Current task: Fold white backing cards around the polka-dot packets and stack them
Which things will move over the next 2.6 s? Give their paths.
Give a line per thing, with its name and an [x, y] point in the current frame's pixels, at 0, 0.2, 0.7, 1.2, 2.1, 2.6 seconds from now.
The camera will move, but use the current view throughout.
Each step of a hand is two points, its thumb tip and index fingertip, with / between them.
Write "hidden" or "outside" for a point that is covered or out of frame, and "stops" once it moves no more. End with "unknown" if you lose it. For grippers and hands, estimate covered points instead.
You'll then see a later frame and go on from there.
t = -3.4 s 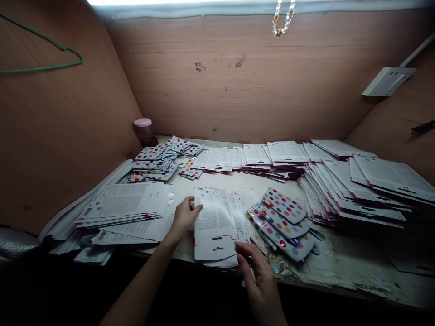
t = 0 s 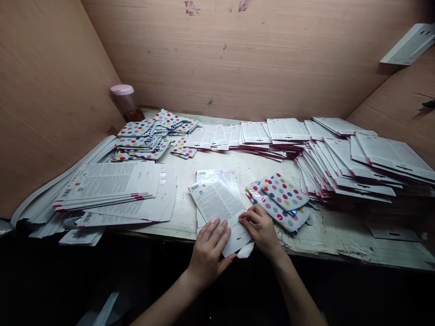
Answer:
white printed backing card: [219, 211] [219, 212] [225, 216] [219, 211] [254, 127] [257, 130]
white printed backing card: hidden hidden hidden hidden [215, 201] [225, 230]
left hand: [234, 252]/[232, 230] [235, 252]/[232, 230] [222, 259]/[229, 244] [212, 244]/[221, 235] [196, 153]/[183, 147] [193, 167]/[188, 163]
right hand: [242, 217]/[241, 219] [241, 215]/[241, 219] [239, 295]/[243, 278] [232, 236]/[228, 229] [250, 158]/[245, 145] [245, 237]/[237, 227]

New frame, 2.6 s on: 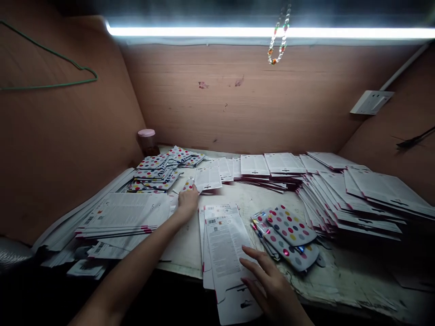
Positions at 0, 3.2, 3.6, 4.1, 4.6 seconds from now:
white printed backing card: [230, 267] [201, 276] [200, 277] [222, 293] [230, 262]
polka-dot packet: [189, 186] outside outside hidden hidden
left hand: [200, 196]/[195, 193] [178, 263]/[208, 236] [176, 279]/[215, 240] [209, 299]/[244, 268] [212, 226]/[213, 220]
right hand: [249, 275]/[241, 262] outside outside outside/[222, 323] outside/[223, 316]

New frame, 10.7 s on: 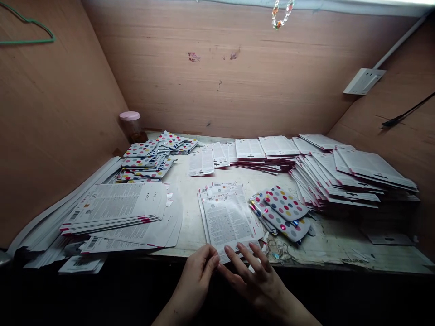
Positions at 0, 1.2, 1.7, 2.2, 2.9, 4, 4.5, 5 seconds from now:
white printed backing card: [230, 228] [253, 145] [246, 144] stops
white printed backing card: hidden [231, 213] [231, 213] [234, 218] [227, 212] [219, 239] [216, 232] [223, 220]
right hand: [234, 276]/[220, 268] [254, 159]/[247, 153] [237, 174]/[234, 158] [236, 242]/[230, 223] [244, 232]/[240, 218] [259, 237]/[254, 236] [218, 266]/[225, 218] [241, 270]/[224, 252]

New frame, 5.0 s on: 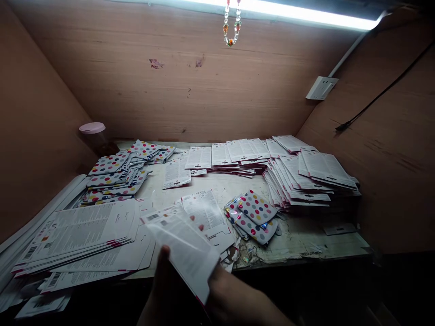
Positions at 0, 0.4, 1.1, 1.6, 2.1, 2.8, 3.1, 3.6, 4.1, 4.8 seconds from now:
white printed backing card: [184, 249] [175, 248] [157, 246] [162, 246] [193, 260] [194, 233] [192, 233] [192, 234] [191, 235] [184, 237]
polka-dot packet: [256, 206] [248, 214] [208, 265] [213, 262] hidden hidden hidden hidden hidden hidden
left hand: [161, 246]/[186, 222] [138, 236]/[172, 216] [122, 245]/[169, 217] [128, 242]/[170, 213] [181, 243]/[204, 228] [204, 281]/[202, 246] [204, 275]/[199, 242] [205, 275]/[197, 241] [200, 282]/[200, 260] [181, 280]/[196, 269]
right hand: [204, 291]/[189, 277] [259, 215]/[250, 202] [228, 286]/[206, 268] [214, 282]/[195, 261] unknown

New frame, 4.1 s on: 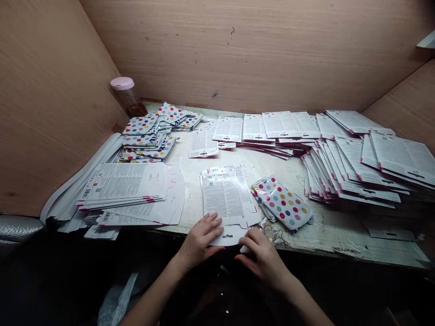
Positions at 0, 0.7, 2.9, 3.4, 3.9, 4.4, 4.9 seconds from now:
white printed backing card: [224, 206] [219, 207] [258, 125] stops
white printed backing card: hidden hidden [213, 216] [213, 217] [204, 218] [200, 213] [225, 229]
polka-dot packet: [283, 203] [283, 203] [283, 203] [283, 203] [280, 199] [254, 244] hidden
left hand: [224, 247]/[225, 229] [207, 242]/[223, 237] [185, 226]/[228, 203] [190, 205]/[219, 193] [175, 200]/[203, 188] [184, 211]/[207, 186] [203, 222]/[235, 201]
right hand: [238, 254]/[237, 250] [230, 242]/[223, 226] [217, 252]/[203, 232] [220, 256]/[205, 231] [291, 221]/[277, 199] [255, 255]/[234, 230] [224, 244]/[216, 230]

